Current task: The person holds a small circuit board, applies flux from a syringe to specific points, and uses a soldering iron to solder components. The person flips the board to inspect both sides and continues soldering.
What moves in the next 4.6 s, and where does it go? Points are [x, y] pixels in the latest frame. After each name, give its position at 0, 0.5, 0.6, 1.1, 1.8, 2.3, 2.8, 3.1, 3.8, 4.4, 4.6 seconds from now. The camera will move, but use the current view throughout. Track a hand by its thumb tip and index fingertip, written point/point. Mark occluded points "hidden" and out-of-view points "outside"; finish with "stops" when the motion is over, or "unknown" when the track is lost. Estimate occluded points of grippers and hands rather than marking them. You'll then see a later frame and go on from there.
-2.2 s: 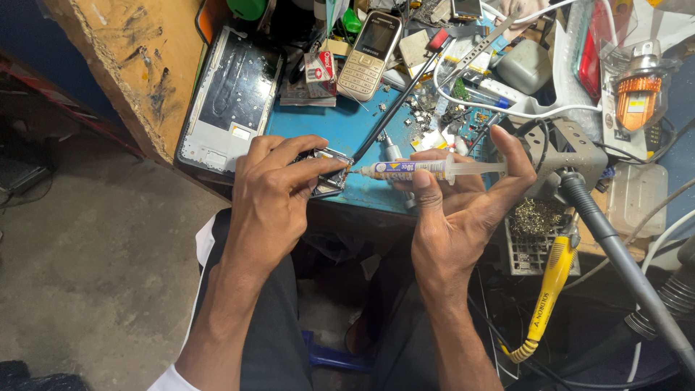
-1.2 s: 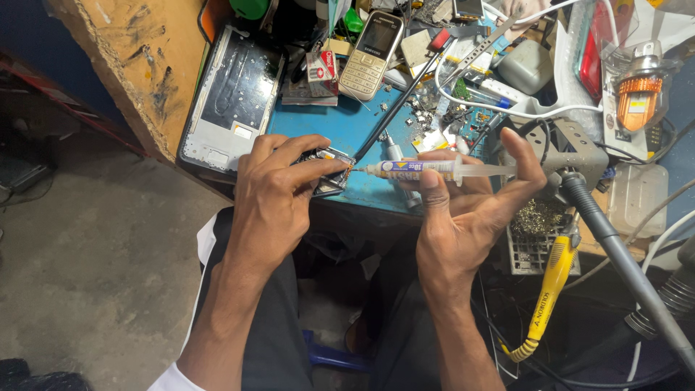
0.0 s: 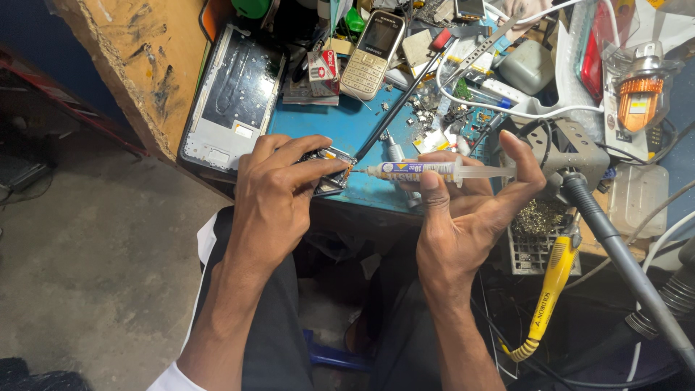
right hand: [422, 170]/[496, 147] [422, 168]/[499, 142] [421, 168]/[497, 144] [418, 168]/[493, 146] [420, 172]/[491, 148] [419, 170]/[488, 151] [413, 173]/[486, 151] [417, 175]/[494, 150] [413, 172]/[486, 151] stops

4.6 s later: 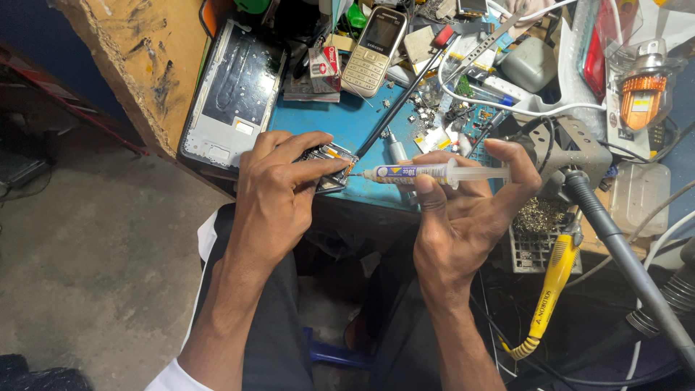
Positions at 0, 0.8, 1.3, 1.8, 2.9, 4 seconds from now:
right hand: [416, 172]/[489, 151] [419, 168]/[485, 155] [415, 172]/[482, 154] [416, 171]/[483, 156] [421, 168]/[482, 155] [418, 172]/[477, 160]

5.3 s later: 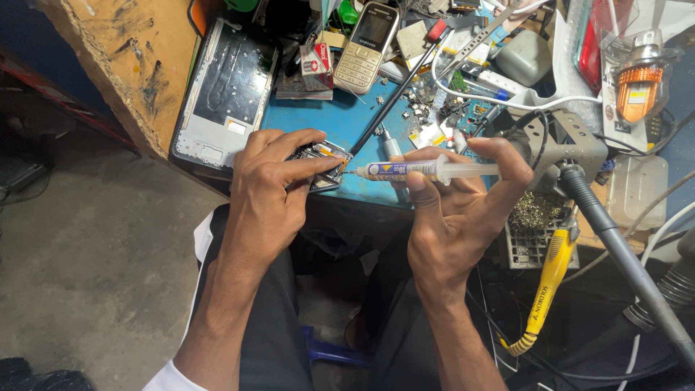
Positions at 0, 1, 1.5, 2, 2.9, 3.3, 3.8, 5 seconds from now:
left hand: [314, 172]/[339, 156] [312, 174]/[338, 156] [313, 175]/[338, 157] [311, 174]/[338, 156] [312, 173]/[339, 156] [313, 174]/[340, 157] [313, 174]/[339, 157] [339, 181]/[338, 159]
right hand: [410, 168]/[469, 156] [409, 159]/[467, 145] [406, 165]/[464, 152] [411, 162]/[472, 145] [413, 163]/[479, 144] [416, 165]/[481, 149] stops

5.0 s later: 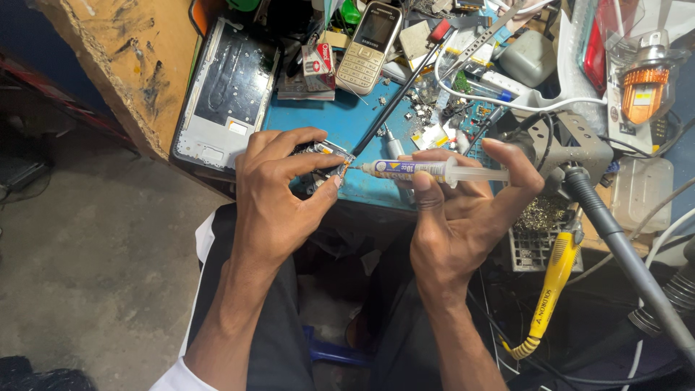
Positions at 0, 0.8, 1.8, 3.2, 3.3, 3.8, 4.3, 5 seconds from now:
flux syringe with purple label: [429, 171] [424, 173] [422, 175] [420, 173] [420, 170] [421, 169] [415, 176] [415, 176]
right hand: [416, 170]/[486, 151] [409, 173]/[471, 156] [405, 175]/[468, 160] [402, 174]/[464, 158] [403, 172]/[465, 156] [404, 171]/[468, 150] [399, 178]/[460, 161] [399, 177]/[460, 161]

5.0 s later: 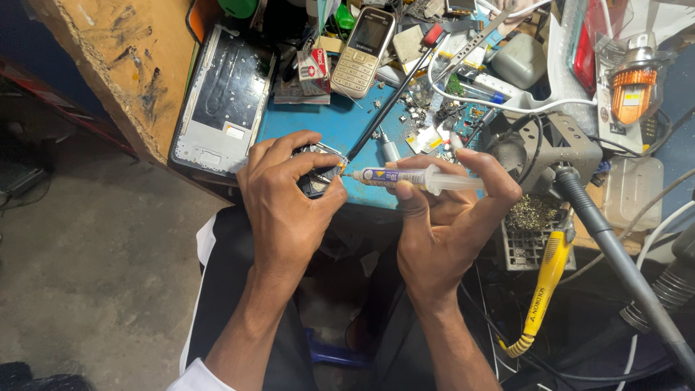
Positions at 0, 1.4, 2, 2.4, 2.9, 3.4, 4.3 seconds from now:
left hand: [341, 185]/[336, 163] [340, 185]/[336, 161] [342, 186]/[336, 162] [340, 185]/[336, 162] [340, 183]/[336, 161] [332, 173]/[332, 155] [343, 184]/[335, 161]
right hand: [398, 179]/[459, 163] [409, 169]/[473, 150] [402, 176]/[464, 159] stops

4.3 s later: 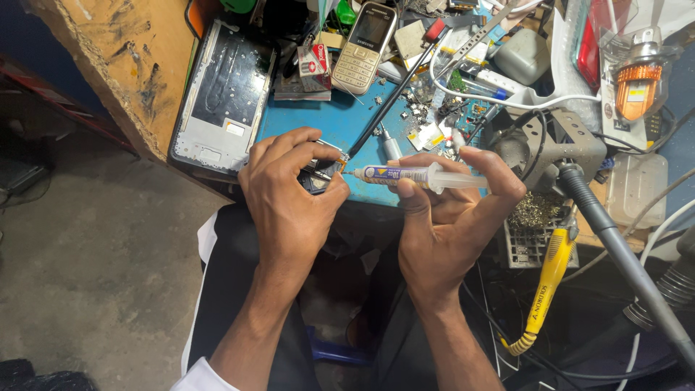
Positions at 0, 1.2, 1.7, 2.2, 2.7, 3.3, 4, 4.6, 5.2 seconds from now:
flux syringe with purple label: [417, 177] [418, 172] [426, 168] [432, 169] [423, 172] [424, 172] [448, 173] [447, 180] [438, 193]
left hand: [342, 182]/[334, 159] [344, 184]/[338, 161] [341, 183]/[337, 160] [336, 178]/[335, 153] [332, 175]/[328, 144] [325, 169]/[315, 137] [309, 148]/[308, 135] [316, 153]/[312, 138] [344, 173]/[344, 172]
right hand: [400, 178]/[462, 162] [401, 173]/[463, 159] [409, 171]/[474, 156] [416, 170]/[481, 159] [410, 173]/[477, 157] [410, 173]/[472, 158] [433, 173]/[511, 160] [435, 184]/[505, 172] [435, 203]/[493, 208]

